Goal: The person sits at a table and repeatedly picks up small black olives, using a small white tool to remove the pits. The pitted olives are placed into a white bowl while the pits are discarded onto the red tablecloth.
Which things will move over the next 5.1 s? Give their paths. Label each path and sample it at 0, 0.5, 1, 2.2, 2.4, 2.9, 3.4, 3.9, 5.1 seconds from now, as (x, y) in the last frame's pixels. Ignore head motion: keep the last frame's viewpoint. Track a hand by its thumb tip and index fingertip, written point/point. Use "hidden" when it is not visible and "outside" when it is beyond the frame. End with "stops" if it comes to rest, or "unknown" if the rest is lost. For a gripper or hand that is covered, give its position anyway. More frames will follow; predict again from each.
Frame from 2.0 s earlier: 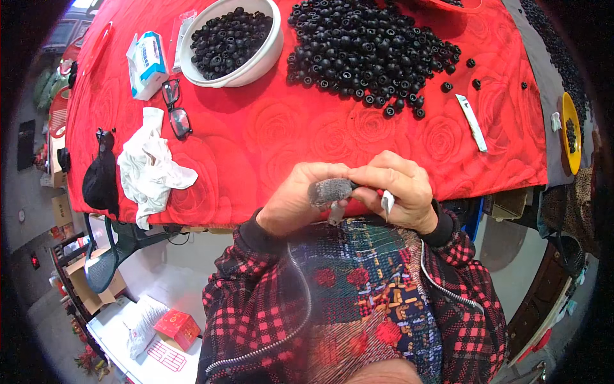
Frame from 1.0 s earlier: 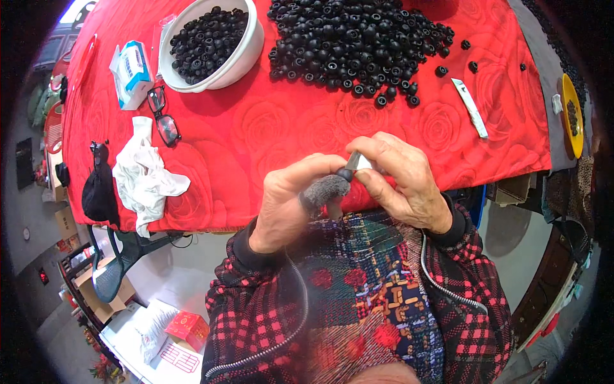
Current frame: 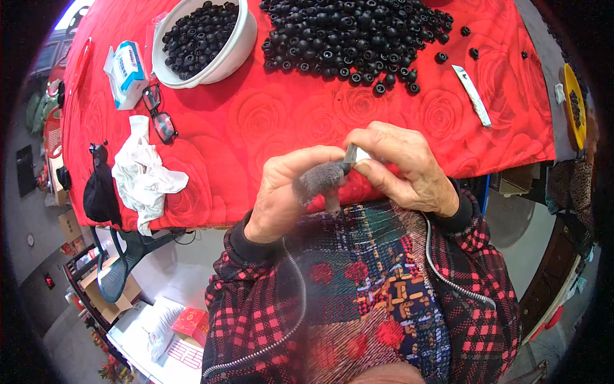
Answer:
small white-handled knife: (357, 155) (351, 147) (351, 147) (366, 155) (373, 147) (365, 183) (347, 141) (345, 142) (361, 138)
small black olive: (344, 167) (341, 161) (341, 160) (313, 134) (330, 146) (341, 160) (337, 155) (334, 155) (332, 143)
left hand: (326, 172)/(344, 155) (322, 167)/(338, 148) (324, 164)/(341, 147) (301, 139)/(314, 127) (315, 151)/(330, 139) (324, 162)/(345, 152) (323, 165)/(336, 146) (321, 160)/(335, 145) (324, 154)/(323, 131)
right hand: (360, 168)/(353, 145) (359, 152)/(350, 139) (357, 152)/(351, 139) (365, 167)/(358, 152) (359, 161)/(349, 131) (357, 178)/(345, 156) (355, 150)/(347, 130) (353, 149)/(345, 129) (338, 153)/(339, 132)

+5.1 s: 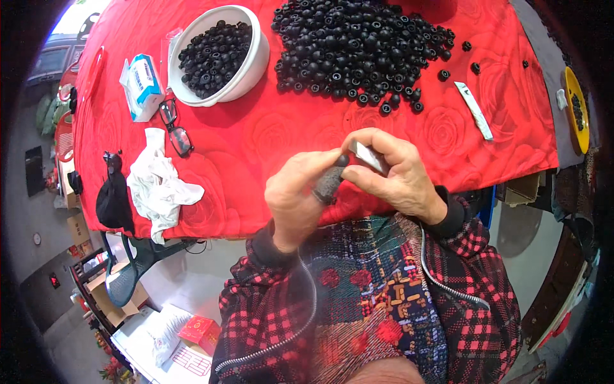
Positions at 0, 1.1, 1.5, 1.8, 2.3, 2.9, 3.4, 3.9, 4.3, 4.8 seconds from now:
small white-handled knife: (367, 156) (390, 224) (362, 170) (360, 168) (360, 170) (382, 182) (363, 190) (375, 191) (375, 171) (376, 152)
small black olive: (342, 160) (349, 186) (348, 183) (346, 180) (347, 182) (338, 162) (350, 179) (343, 175) (293, 142) hidden
left hand: (334, 171)/(333, 150) (338, 195)/(350, 178) (340, 196)/(350, 175) (338, 189)/(346, 168) (338, 191)/(348, 171) (331, 169)/(340, 156) (334, 181)/(354, 168) (334, 182)/(345, 165) (282, 157)/(291, 138) (234, 84)/(230, 69)
right hand: (347, 170)/(348, 151) (361, 213)/(360, 193) (371, 179)/(362, 156) (367, 178)/(361, 157) (368, 179)/(358, 160) (383, 194)/(367, 177) (357, 195)/(352, 169) (369, 194)/(360, 166) (375, 179)/(363, 156) (376, 159)/(371, 139)

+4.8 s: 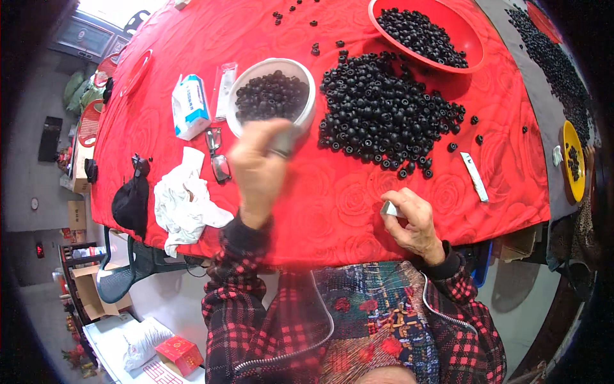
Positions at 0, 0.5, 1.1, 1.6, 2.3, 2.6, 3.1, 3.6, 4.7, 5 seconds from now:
small white-handled knife: (390, 209) (385, 210) (391, 213) (384, 239) (392, 227) (385, 224) (382, 224) (381, 223) (390, 241) (390, 252)
small black olive: hidden hidden (358, 205) (372, 237) (371, 234) (371, 232) (369, 231) (369, 230) (369, 237) (369, 242)
left hand: (285, 134)/(285, 120) (355, 143)/(353, 131) (346, 206)/(359, 197) (367, 238)/(372, 240) (363, 240)/(375, 230) (362, 237)/(373, 225) (361, 235)/(373, 224) (359, 232)/(372, 223) (359, 238)/(367, 235) (363, 238)/(373, 242)
right hand: (388, 214)/(387, 198) (384, 216)/(384, 200) (383, 222)/(383, 201) (379, 247)/(374, 231) (388, 238)/(387, 212) (384, 235)/(383, 211) (381, 235)/(383, 214) (380, 232)/(379, 217) (369, 245)/(370, 230) (368, 252)/(366, 231)

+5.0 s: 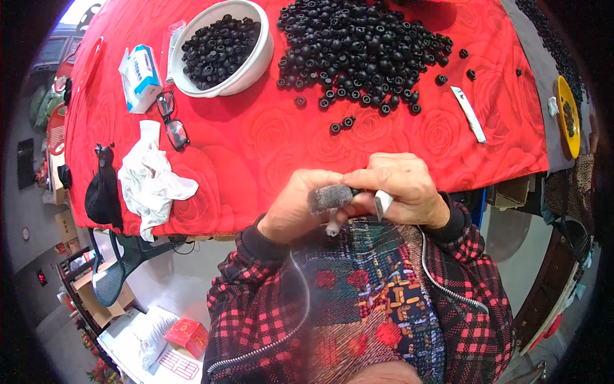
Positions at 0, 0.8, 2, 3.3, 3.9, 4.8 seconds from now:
small white-handled knife: (382, 203) (364, 160) (362, 166) (379, 177) (358, 164) (360, 163)
small black olive: (354, 192) (350, 174) (350, 175) (343, 167) (349, 178) (350, 176)
left hand: (347, 187)/(359, 192) (338, 179)/(350, 166) (337, 177)/(351, 167) (338, 184)/(347, 163) (336, 182)/(349, 170) (336, 177)/(351, 167)
right hand: (354, 204)/(348, 179) (370, 170)/(365, 151) (363, 175)/(360, 164) (365, 193)/(361, 171) (364, 175)/(357, 156) (367, 172)/(359, 156)

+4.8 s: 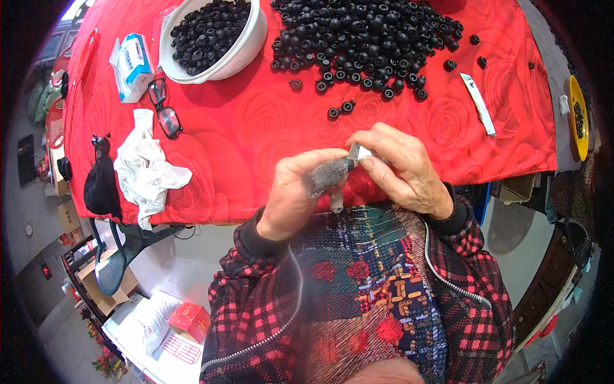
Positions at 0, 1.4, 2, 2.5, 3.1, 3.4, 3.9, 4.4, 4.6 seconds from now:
small white-handled knife: (360, 152) (357, 174) (379, 147) (377, 147) (371, 163) (372, 193) (374, 214) (394, 215) (394, 231)
small black olive: (333, 113) (333, 113) (333, 113) (338, 131) (345, 153) (347, 182) (351, 207) (356, 196) (355, 193)
left hand: (332, 166)/(350, 156) (334, 165)/(347, 160) (170, 53)/(164, 33) (339, 117)/(333, 106) (311, 147)/(339, 140) (330, 180)/(345, 175) (347, 203)/(352, 201) (352, 195)/(363, 191) (343, 194)/(357, 180)
right hand: (366, 162)/(358, 144) (353, 177)/(347, 148) (368, 139)/(373, 134) (369, 144)/(370, 133) (346, 167)/(351, 145) (346, 195)/(344, 174) (349, 221)/(343, 199) (353, 212)/(355, 189) (356, 211)/(360, 191)

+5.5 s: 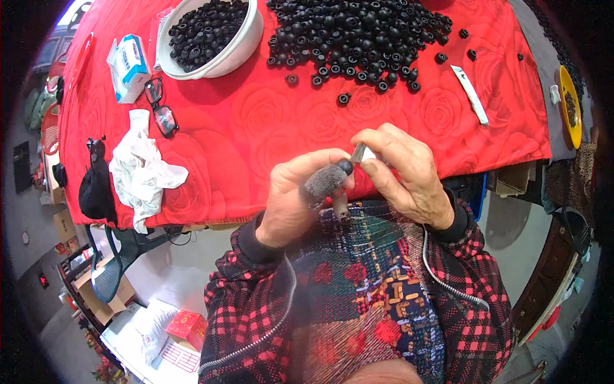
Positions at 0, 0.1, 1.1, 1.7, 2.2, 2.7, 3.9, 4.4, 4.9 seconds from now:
small white-handled knife: (364, 154) (363, 154) (355, 163) (346, 170) (361, 157) (352, 152) (367, 185) (374, 159) (352, 144)
small black olive: (344, 167) (345, 166) (340, 160) (336, 156) (338, 159) (343, 163) (345, 172) (337, 157) (338, 156)
left hand: (328, 173)/(345, 156) (328, 173)/(346, 156) (323, 158)/(341, 149) (322, 152)/(347, 151) (328, 165)/(341, 152) (327, 165)/(342, 149) (333, 181)/(345, 169) (326, 166)/(339, 151) (326, 163)/(339, 149)
right hand: (367, 166)/(362, 142) (366, 166)/(362, 142) (357, 178)/(353, 159) (346, 182)/(341, 144) (367, 168)/(356, 137) (360, 160)/(354, 139) (350, 188)/(342, 161) (365, 177)/(360, 144) (361, 151)/(352, 129)

